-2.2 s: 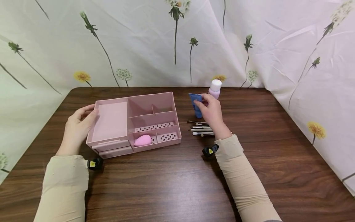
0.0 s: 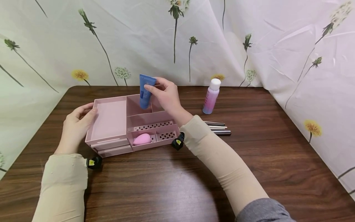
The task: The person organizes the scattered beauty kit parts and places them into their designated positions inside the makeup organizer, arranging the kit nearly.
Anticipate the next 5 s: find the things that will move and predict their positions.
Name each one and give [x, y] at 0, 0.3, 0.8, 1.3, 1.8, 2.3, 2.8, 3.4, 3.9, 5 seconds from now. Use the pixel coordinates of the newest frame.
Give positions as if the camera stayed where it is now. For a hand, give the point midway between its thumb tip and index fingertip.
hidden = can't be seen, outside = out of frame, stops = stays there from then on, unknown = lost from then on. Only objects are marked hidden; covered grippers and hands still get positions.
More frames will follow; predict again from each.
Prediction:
blue cosmetic tube: [146, 91] [143, 96] [144, 102] stops
right hand: [140, 83] [135, 88] [135, 95] [138, 96] [141, 96] [147, 98] [154, 101] [161, 102] [166, 100] [174, 95]

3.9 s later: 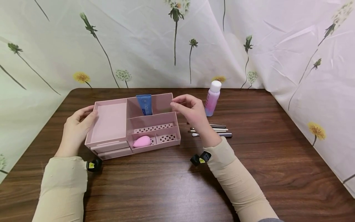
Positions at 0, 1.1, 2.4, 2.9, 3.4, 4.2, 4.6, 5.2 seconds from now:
right hand: [166, 103] [174, 97] [199, 85] [214, 82] [218, 82] [204, 92] [206, 94] [207, 93]

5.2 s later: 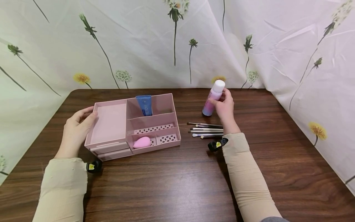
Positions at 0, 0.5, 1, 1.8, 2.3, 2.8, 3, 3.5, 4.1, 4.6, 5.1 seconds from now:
pink bottle with white cap: [213, 99] [216, 90] [215, 85] [203, 85] [197, 88] [192, 92] [190, 93] [186, 96] [184, 97] [180, 98] [175, 101]
right hand: [207, 93] [211, 85] [210, 80] [198, 82] [192, 85] [187, 88] [185, 89] [182, 92] [180, 92] [177, 94] [171, 99]

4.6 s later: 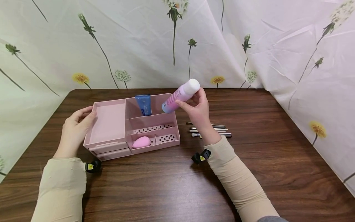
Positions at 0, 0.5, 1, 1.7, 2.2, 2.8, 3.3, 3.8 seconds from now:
pink bottle with white cap: [179, 97] [174, 101] [173, 101] [172, 102] [170, 104] [167, 102] [162, 103] [161, 105]
right hand: [176, 94] [170, 99] [169, 99] [168, 101] [164, 102] [160, 98] [155, 101] [154, 102]

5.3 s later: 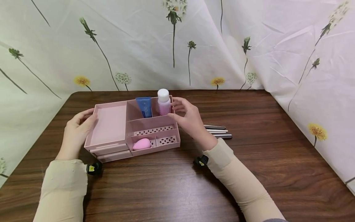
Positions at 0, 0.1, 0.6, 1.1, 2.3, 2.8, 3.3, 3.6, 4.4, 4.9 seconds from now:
right hand: [163, 106] [163, 107] [166, 109] [174, 103] [192, 100] [197, 104] [201, 111] [202, 116] [202, 124] [201, 125]

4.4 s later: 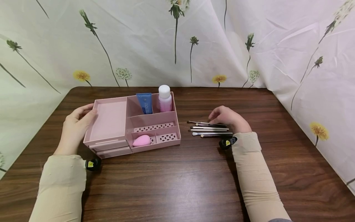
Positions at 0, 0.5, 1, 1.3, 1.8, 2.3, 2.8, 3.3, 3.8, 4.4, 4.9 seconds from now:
pink-handled makeup brush: [206, 123] [206, 123] [205, 124] [205, 124] [206, 122] [205, 113] [205, 99] [200, 95] [198, 94] [187, 99] [171, 104]
right hand: [202, 122] [202, 123] [201, 124] [201, 125] [202, 123] [201, 114] [198, 99] [194, 93] [191, 90] [182, 95] [170, 101]

